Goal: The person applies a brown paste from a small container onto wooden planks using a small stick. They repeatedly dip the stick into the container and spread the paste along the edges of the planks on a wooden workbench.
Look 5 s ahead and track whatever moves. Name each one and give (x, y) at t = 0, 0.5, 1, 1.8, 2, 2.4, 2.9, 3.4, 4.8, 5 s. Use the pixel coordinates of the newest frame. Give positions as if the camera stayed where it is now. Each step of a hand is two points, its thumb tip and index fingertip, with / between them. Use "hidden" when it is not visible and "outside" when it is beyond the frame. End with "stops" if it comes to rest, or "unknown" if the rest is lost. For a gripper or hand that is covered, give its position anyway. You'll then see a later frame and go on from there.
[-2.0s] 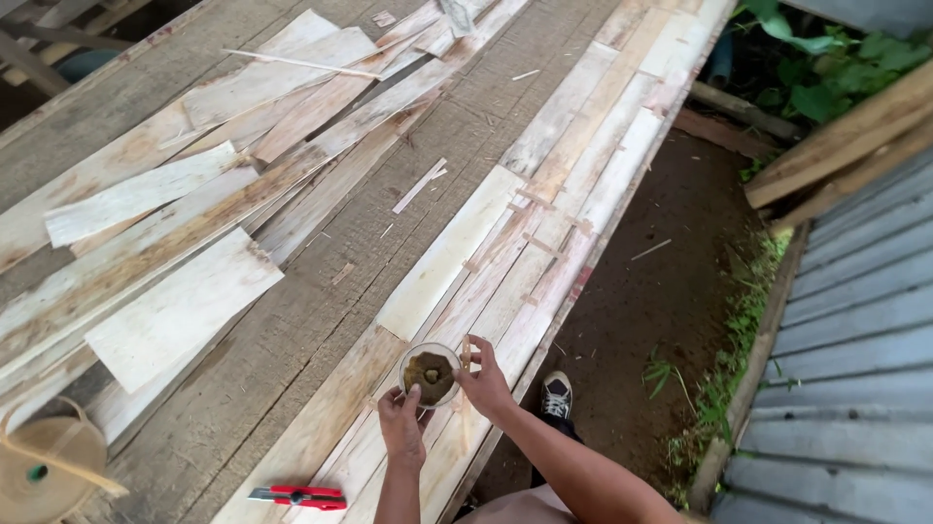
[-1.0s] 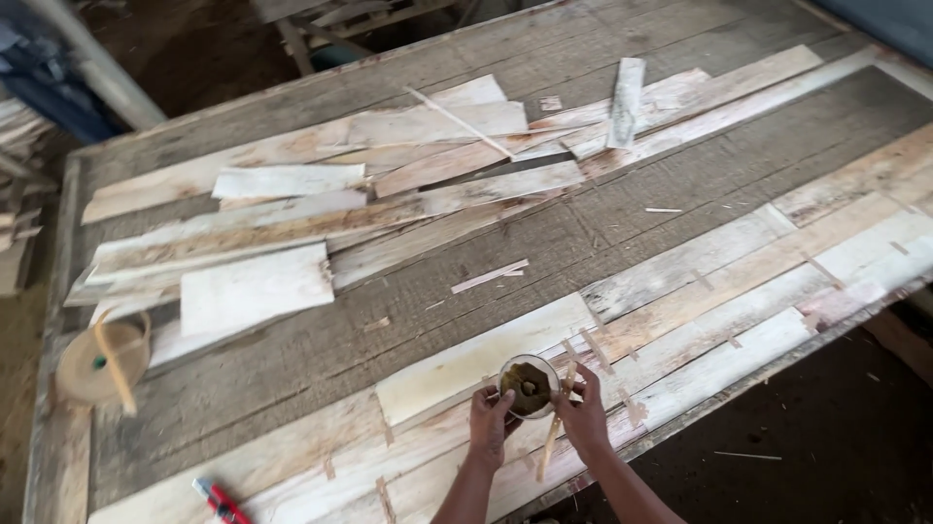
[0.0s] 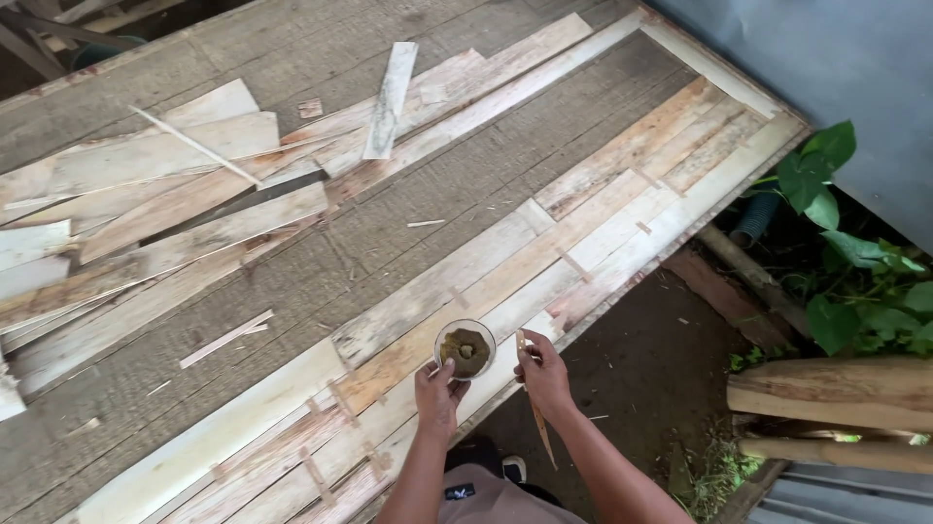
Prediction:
small round clear container with brown contents: (465, 349) (504, 289) (507, 262) (495, 260) stops
thin tan strip of paper tape: (536, 408) (591, 336) (618, 275) (570, 246) (584, 280) (587, 262) (528, 251) (517, 256) (578, 222) (580, 219)
left hand: (451, 359)/(438, 364) (495, 295)/(477, 306) (500, 272)/(487, 289) (500, 277)/(492, 287) (504, 274)/(507, 281) (557, 235)/(542, 236) (501, 245)/(500, 245) (526, 271)/(509, 250) (547, 254)/(529, 232) (552, 239)/(546, 211)
right hand: (521, 351)/(519, 333) (574, 295)/(587, 260) (602, 243)/(605, 219) (564, 247)/(562, 238) (565, 252)/(565, 249) (562, 247)/(562, 253) (551, 252)/(551, 258) (534, 258)/(537, 265) (598, 234)/(598, 240) (592, 231)/(593, 237)

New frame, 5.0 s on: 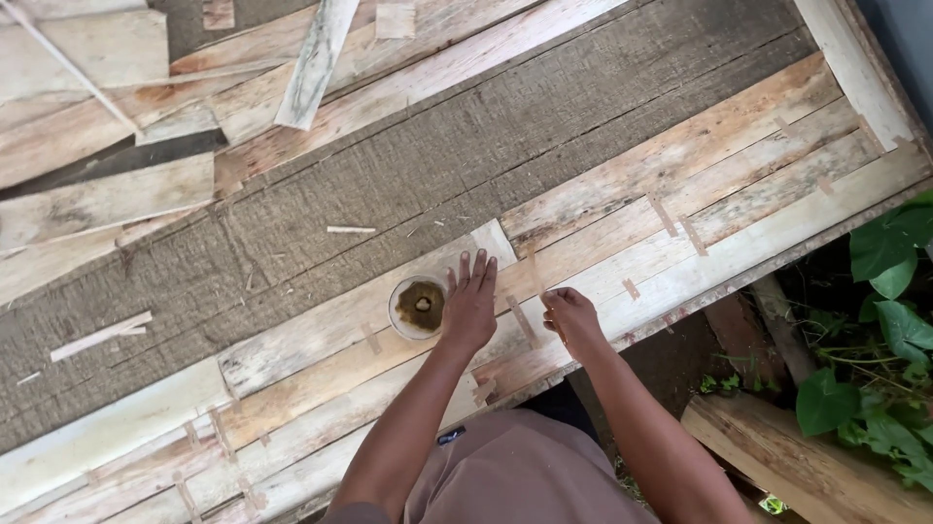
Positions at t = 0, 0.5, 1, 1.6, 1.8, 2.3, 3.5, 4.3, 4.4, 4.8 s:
left hand: (489, 300)/(492, 261) (486, 281)/(496, 244) (488, 293)/(498, 253) (497, 294)/(519, 254) (501, 293)/(521, 256) (503, 290)/(521, 255) (512, 270)/(520, 248) (529, 267)/(519, 244) (528, 268)/(518, 244) (521, 263)/(517, 243)

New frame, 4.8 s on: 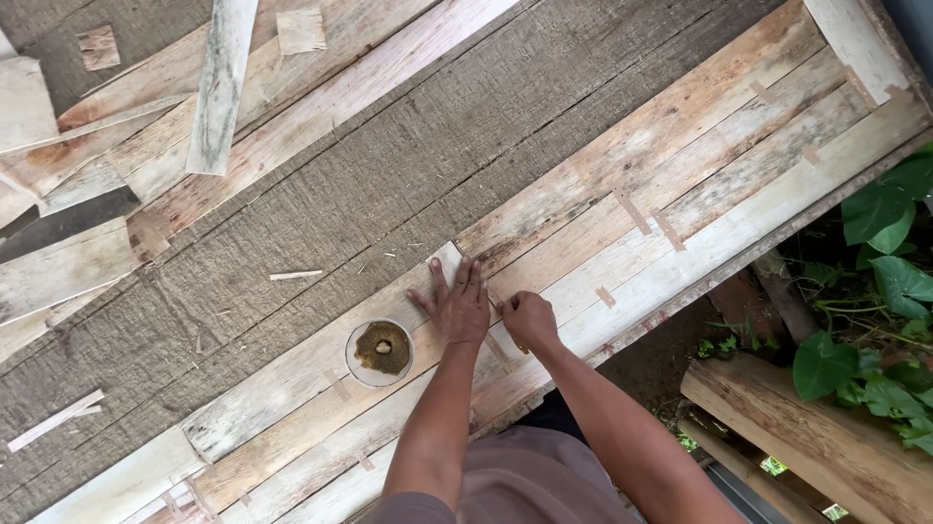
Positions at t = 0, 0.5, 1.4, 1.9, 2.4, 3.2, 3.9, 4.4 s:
thin tan strip of paper tape: (494, 303) (498, 304) (546, 273) (508, 270) (515, 261) (499, 306) (483, 353) (426, 376)
left hand: (484, 284)/(478, 261) (488, 286)/(479, 262) (500, 300)/(482, 263) (496, 301)/(482, 264) (476, 293)/(462, 254) (468, 255)/(429, 213) (468, 336)/(451, 311) (407, 376)/(408, 364)
right hand: (505, 305)/(508, 313) (506, 305)/(509, 314) (534, 286)/(544, 277) (496, 292)/(521, 264) (502, 283)/(529, 258) (493, 285)/(517, 261) (461, 329)/(462, 326) (441, 386)/(438, 346)

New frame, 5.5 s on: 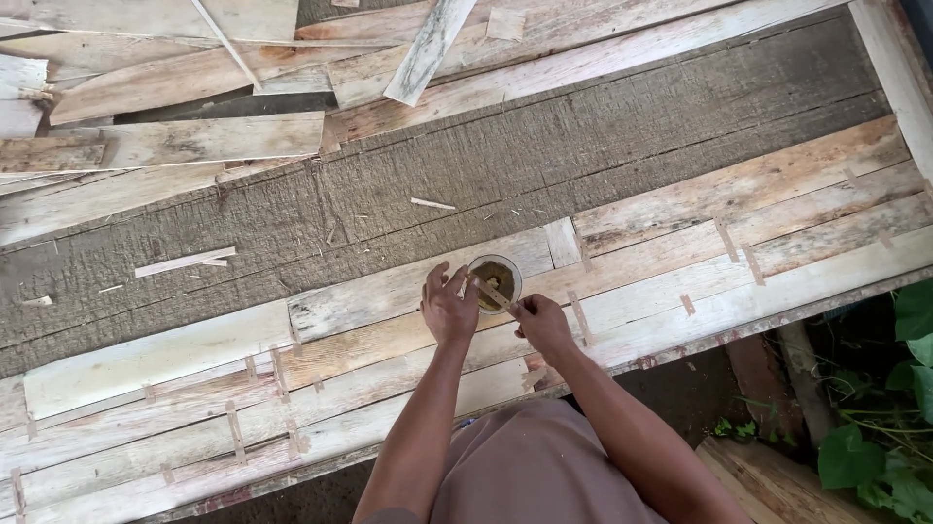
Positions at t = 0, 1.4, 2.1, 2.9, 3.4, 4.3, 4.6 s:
thin tan strip of paper tape: (496, 295) (524, 302) (559, 276) (565, 297) stops
left hand: (474, 285)/(465, 270) (506, 316)/(512, 290) (545, 278)/(552, 241) (566, 308)/(565, 266) (566, 309)/(566, 264) (560, 326)/(570, 272) (554, 323)/(570, 273)
right hand: (513, 306)/(515, 312) (533, 308)/(536, 312) (572, 299)/(572, 306) (570, 297)/(567, 304) (574, 296)/(569, 305) (571, 301)/(569, 308) (578, 308)/(576, 314)

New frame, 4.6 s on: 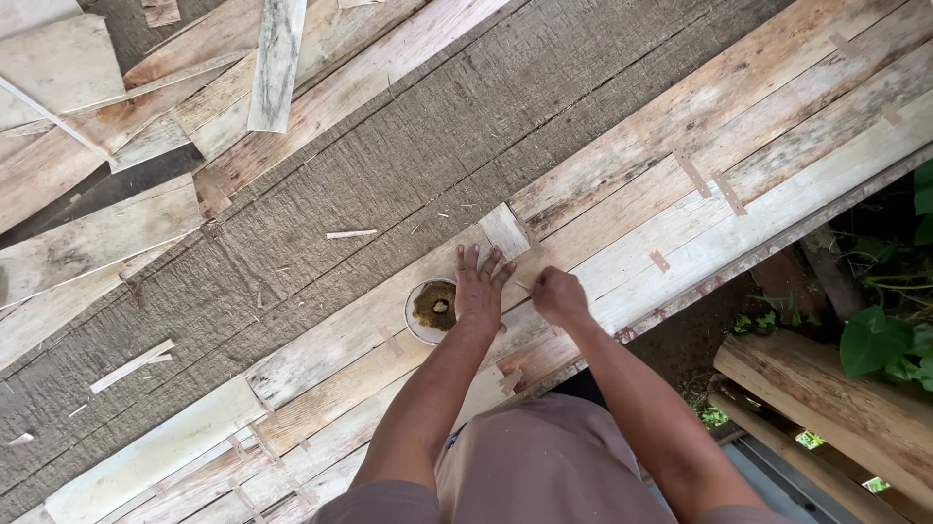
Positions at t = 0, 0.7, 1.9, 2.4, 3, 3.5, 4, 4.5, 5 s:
small round clear container with brown contents: (434, 310) (434, 310) (434, 310) (434, 310) (434, 310) (434, 310) (439, 316) (537, 308) (704, 290)
thin tan strip of paper tape: (525, 285) (530, 241) (530, 236) (528, 240) (551, 255) (484, 310) (468, 318) (566, 300) (725, 275)
left hand: (506, 325)/(510, 265) (494, 249)/(482, 204) (488, 242)/(460, 184) (489, 245)/(460, 187) (445, 212)/(436, 185) (406, 332)/(388, 317) (428, 342)/(425, 339) (511, 338)/(509, 331) (677, 315)/(666, 308)
right hand: (534, 293)/(535, 296) (507, 269)/(539, 246) (497, 260)/(533, 243) (501, 269)/(535, 247) (548, 258)/(553, 253) (488, 318)/(490, 314) (478, 326)/(479, 312) (562, 316)/(567, 309) (726, 290)/(722, 286)

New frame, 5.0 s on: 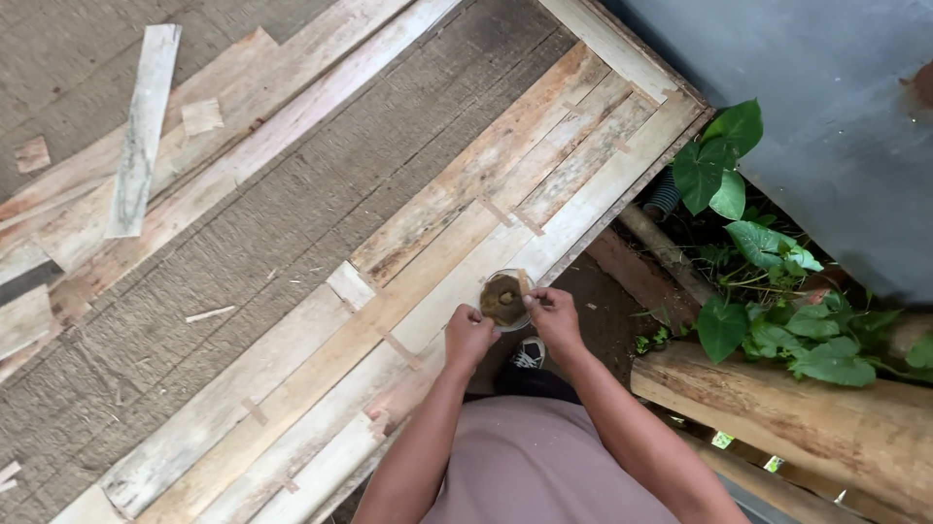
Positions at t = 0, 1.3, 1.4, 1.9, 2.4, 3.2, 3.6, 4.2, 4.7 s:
small round clear container with brown contents: (507, 300) (610, 149) (605, 141) (587, 126) (579, 118) stops
thin tan strip of paper tape: (525, 285) (634, 135) (632, 131) (593, 142) (576, 138) (572, 133) (571, 130) (577, 125) (567, 142)
left hand: (489, 324)/(482, 320) (596, 177)/(589, 178) (590, 170)/(583, 173) (580, 153)/(574, 156) (563, 146)/(555, 134) (571, 141)/(540, 126) (573, 135)/(540, 126) (573, 136)/(542, 127) (550, 137)/(550, 128)
right hand: (527, 296)/(528, 295) (643, 145)/(642, 146) (643, 140)/(638, 139) (614, 134)/(611, 134) (592, 119)/(589, 118) (576, 124)/(582, 107) (572, 128)/(575, 110) (574, 129)/(577, 124) (570, 128)/(571, 128)

